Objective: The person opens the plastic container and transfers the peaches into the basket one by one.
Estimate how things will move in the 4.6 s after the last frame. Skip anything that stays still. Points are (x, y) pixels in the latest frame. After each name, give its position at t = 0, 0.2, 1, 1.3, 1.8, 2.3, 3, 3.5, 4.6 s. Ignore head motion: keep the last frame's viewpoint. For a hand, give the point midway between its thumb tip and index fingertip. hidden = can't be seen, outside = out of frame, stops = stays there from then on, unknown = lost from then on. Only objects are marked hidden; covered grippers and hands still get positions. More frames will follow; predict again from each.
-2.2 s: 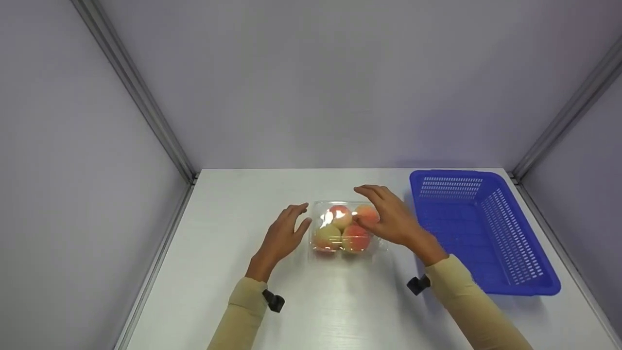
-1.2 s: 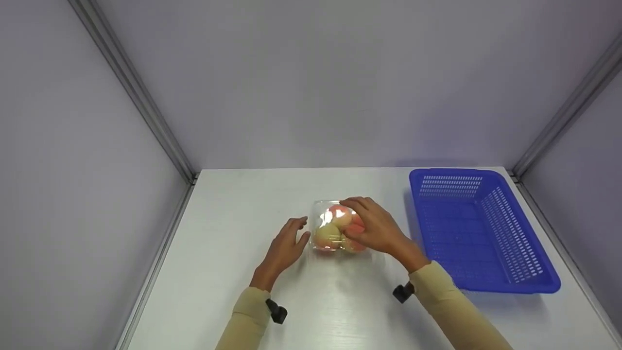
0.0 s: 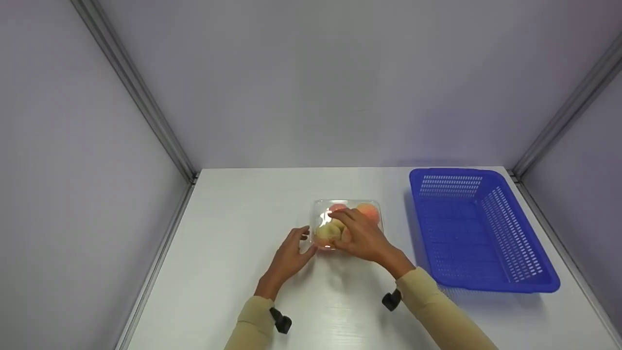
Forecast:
left hand: (315, 234) (315, 235) (315, 237) (315, 238) (317, 244) (320, 247) stops
right hand: (330, 228) (330, 230) (324, 235) (321, 236) (320, 237) (320, 236) (323, 237) stops

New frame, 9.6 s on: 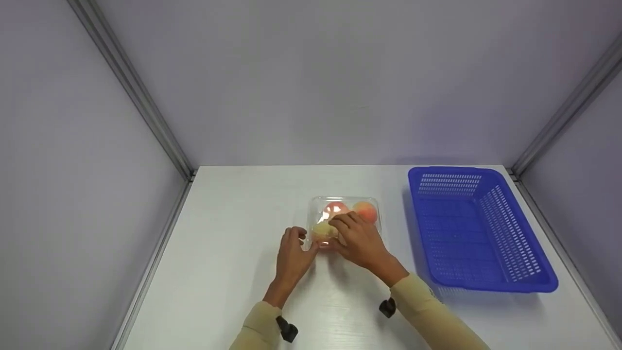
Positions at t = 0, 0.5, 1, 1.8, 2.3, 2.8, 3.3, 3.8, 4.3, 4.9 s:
left hand: (313, 236) (320, 234) (332, 234) (348, 233) (355, 234) (359, 232) (361, 233) (363, 231) stops
right hand: (329, 230) (340, 230) (352, 227) (374, 227) (379, 232) stops

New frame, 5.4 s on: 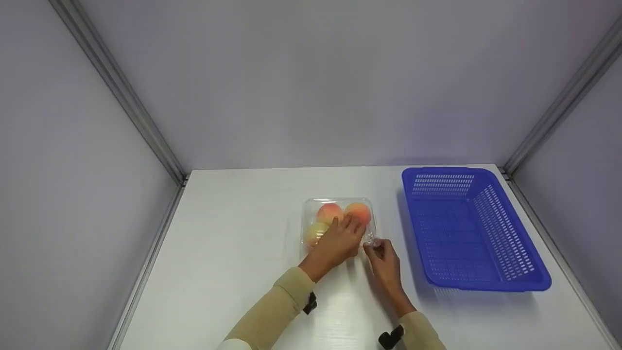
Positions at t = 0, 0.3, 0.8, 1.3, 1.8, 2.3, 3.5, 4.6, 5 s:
left hand: (360, 228) (359, 231) (359, 229) (359, 218) (360, 215) (360, 211) (342, 191) (329, 199) (338, 198)

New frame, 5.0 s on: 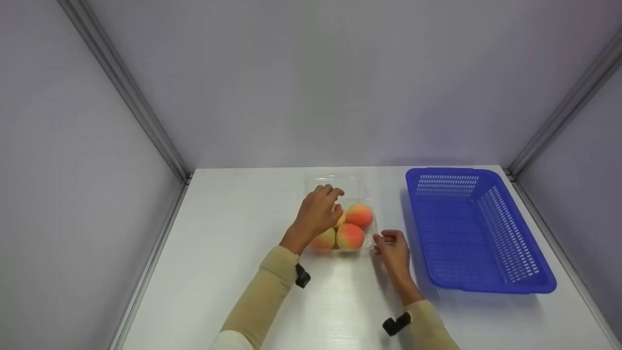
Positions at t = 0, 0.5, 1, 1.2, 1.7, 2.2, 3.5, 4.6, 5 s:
left hand: (341, 198) (340, 202) (336, 205) (333, 207) (325, 215) (318, 222) (309, 233) stops
right hand: (379, 232) (379, 223) (375, 212) (372, 211) (365, 207) (361, 207) (355, 214) stops

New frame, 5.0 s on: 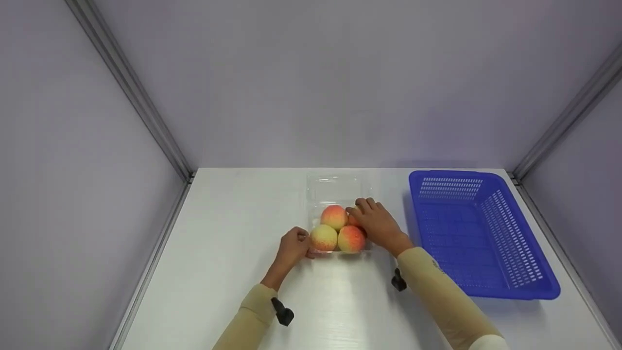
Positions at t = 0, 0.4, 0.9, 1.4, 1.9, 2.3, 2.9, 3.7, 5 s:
orange-red peach: (358, 218) (358, 218) (359, 218) (359, 217) (359, 215) (359, 214) (358, 211) (357, 206) (368, 195)
right hand: (356, 214) (357, 215) (357, 214) (356, 214) (355, 215) (355, 213) (353, 210) (350, 208) (361, 197)

